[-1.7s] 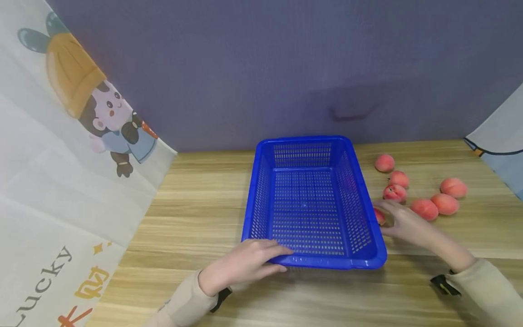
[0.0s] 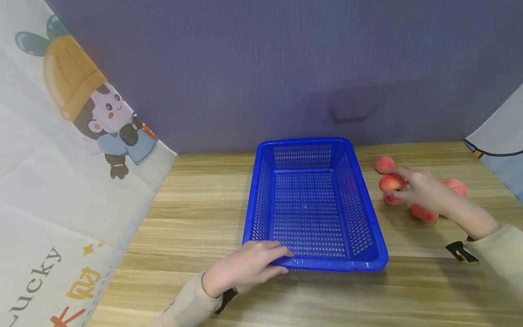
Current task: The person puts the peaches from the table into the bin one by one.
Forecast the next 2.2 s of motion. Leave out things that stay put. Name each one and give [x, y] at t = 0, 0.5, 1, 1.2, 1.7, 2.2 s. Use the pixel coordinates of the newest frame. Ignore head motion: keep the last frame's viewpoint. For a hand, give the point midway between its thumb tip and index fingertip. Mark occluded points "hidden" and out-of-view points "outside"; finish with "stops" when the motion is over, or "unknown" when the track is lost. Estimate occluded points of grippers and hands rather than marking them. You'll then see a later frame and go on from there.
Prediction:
pink and yellow peach: [391, 184] [378, 156] [331, 146] [316, 149] [287, 164] [266, 182]
left hand: [294, 267] [294, 267] [294, 267] [293, 267] [274, 289] unknown
right hand: [394, 184] [378, 157] [332, 146] [318, 148] [287, 163] [268, 180]

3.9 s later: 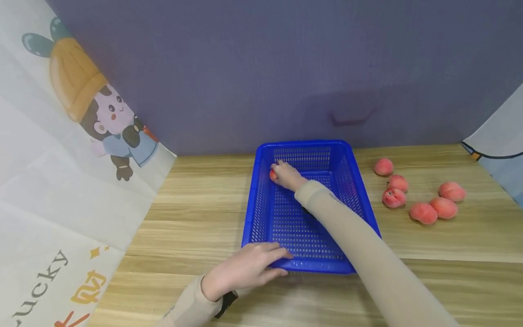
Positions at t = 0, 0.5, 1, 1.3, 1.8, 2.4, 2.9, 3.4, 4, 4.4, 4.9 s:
pink peach with dark marks: [394, 198] [394, 198] [394, 198] [394, 198] [394, 198] [394, 198] [394, 198] [394, 198] [394, 198] [394, 198] [394, 213]
left hand: [292, 269] [291, 270] [290, 268] [291, 268] [283, 280] [289, 280] stops
right hand: [274, 173] [274, 170] [272, 166] [274, 166] [276, 174] [305, 170] [345, 164] [382, 173] [397, 193] [398, 201] [396, 207]

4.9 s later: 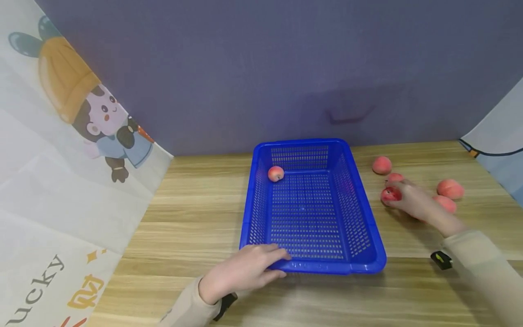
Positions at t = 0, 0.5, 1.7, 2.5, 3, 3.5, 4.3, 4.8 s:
pink peach with dark marks: [391, 195] [390, 196] [390, 178] [377, 150] [353, 138] [325, 136] [301, 152] [297, 160]
right hand: [390, 195] [391, 195] [392, 177] [379, 150] [354, 138] [325, 135] [300, 152] [299, 160]

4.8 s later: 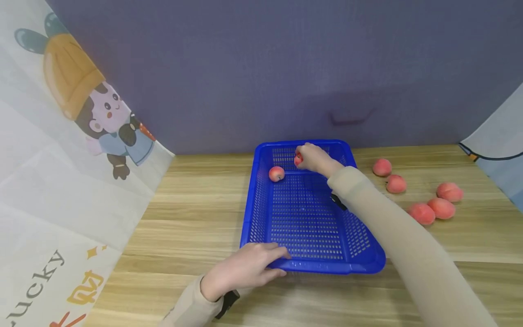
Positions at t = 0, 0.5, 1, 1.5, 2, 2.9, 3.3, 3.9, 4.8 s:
pink peach with dark marks: [299, 161] [300, 166] [303, 171] stops
right hand: [301, 160] [303, 166] [304, 167] [304, 170] [304, 170] [304, 164] [301, 154] [302, 151] [335, 157]

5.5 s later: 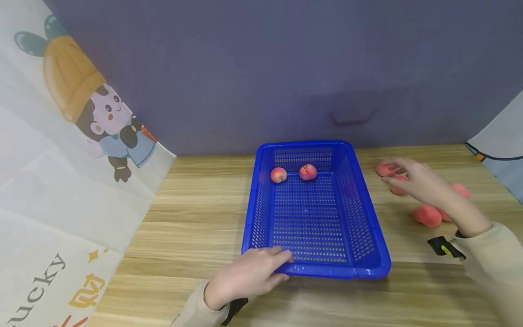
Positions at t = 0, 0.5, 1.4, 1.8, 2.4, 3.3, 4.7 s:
pink-red peach: [427, 216] [427, 216] [427, 216] [421, 214] [419, 214] [411, 192] [368, 151]
right hand: [387, 171] [410, 187] [420, 210] [421, 214] [421, 214] [412, 192] [370, 151]

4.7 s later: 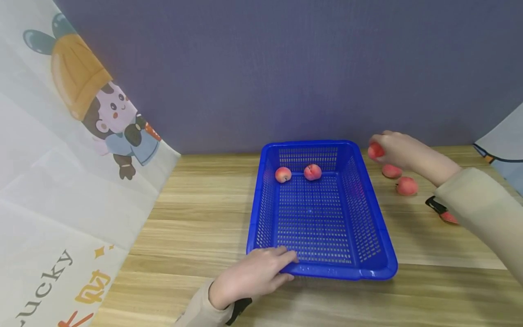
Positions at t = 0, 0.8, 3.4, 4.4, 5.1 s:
pink-red peach: [376, 151] [331, 148] [281, 184] [279, 187] [280, 189]
right hand: [377, 151] [333, 148] [280, 185] stops

